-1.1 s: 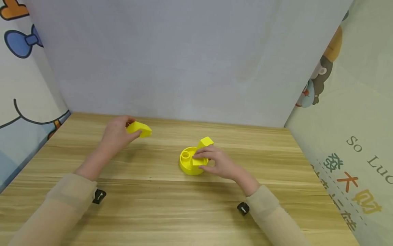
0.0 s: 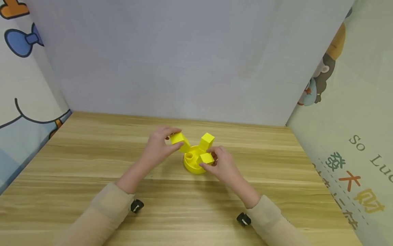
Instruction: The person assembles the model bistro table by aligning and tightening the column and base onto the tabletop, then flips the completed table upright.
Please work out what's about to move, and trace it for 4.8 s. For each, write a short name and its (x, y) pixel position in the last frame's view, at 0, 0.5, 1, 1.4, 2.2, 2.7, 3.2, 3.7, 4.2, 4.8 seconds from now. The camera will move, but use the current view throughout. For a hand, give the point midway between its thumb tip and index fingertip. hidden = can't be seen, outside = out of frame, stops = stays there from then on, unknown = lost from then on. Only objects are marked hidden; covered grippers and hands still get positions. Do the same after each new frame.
yellow square table leg: (181, 142) (181, 146) (182, 149) (182, 150) (182, 155) (186, 155) (181, 152) (183, 150) (185, 152) (187, 155)
yellow square table leg: (206, 142) (198, 140) (192, 138) (191, 138) (191, 141) (191, 140) (191, 140) (191, 140) (191, 140) (193, 143)
left hand: (181, 137) (183, 142) (184, 145) (184, 146) (185, 152) (189, 151) (184, 148) (182, 148) (184, 146) (187, 149)
right hand: (201, 157) (200, 153) (202, 149) (201, 148) (202, 151) (202, 151) (202, 151) (202, 151) (202, 151) (204, 154)

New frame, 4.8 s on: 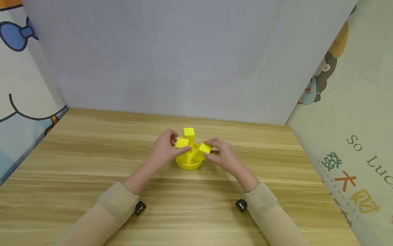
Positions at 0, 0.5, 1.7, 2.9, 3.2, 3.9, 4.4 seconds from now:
yellow round tabletop: (190, 159) (190, 159) (185, 151) stops
yellow square table leg: (182, 147) (184, 148) (181, 142) (177, 143) (176, 144) (174, 141) (175, 140)
yellow square table leg: (203, 151) (203, 151) (199, 144) stops
yellow square table leg: (190, 136) (190, 135) (186, 128) stops
left hand: (184, 141) (185, 144) (183, 138) (179, 140) (177, 141) (175, 136) (175, 136)
right hand: (200, 147) (200, 148) (196, 140) stops

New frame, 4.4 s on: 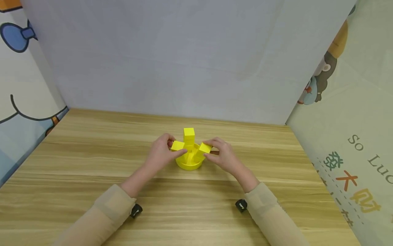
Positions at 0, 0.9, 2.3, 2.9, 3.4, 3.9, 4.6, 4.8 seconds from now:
yellow square table leg: (179, 148) (187, 153) (190, 154) (188, 148) (184, 150) (182, 151) (180, 146) (179, 147)
left hand: (180, 145) (186, 146) (189, 148) (189, 144) (186, 148) (185, 146) (180, 144) (179, 143)

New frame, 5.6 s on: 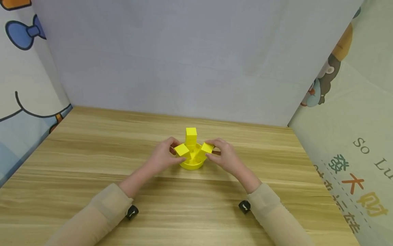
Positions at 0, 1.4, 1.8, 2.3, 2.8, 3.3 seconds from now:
yellow round tabletop: (193, 159) (196, 162) (199, 161) (207, 158) (205, 162) (197, 155)
yellow square table leg: (184, 152) (190, 145) (192, 142) (205, 132) (201, 136) hidden
yellow square table leg: (205, 151) (213, 148) (215, 147) (225, 143) hidden hidden
yellow square table leg: (192, 137) (198, 143) (201, 143) hidden hidden hidden
left hand: (182, 151) (190, 138) (191, 137) (192, 153) (191, 162) (186, 156)
right hand: (202, 147) (204, 163) (206, 162) (218, 155) (217, 153) (207, 156)

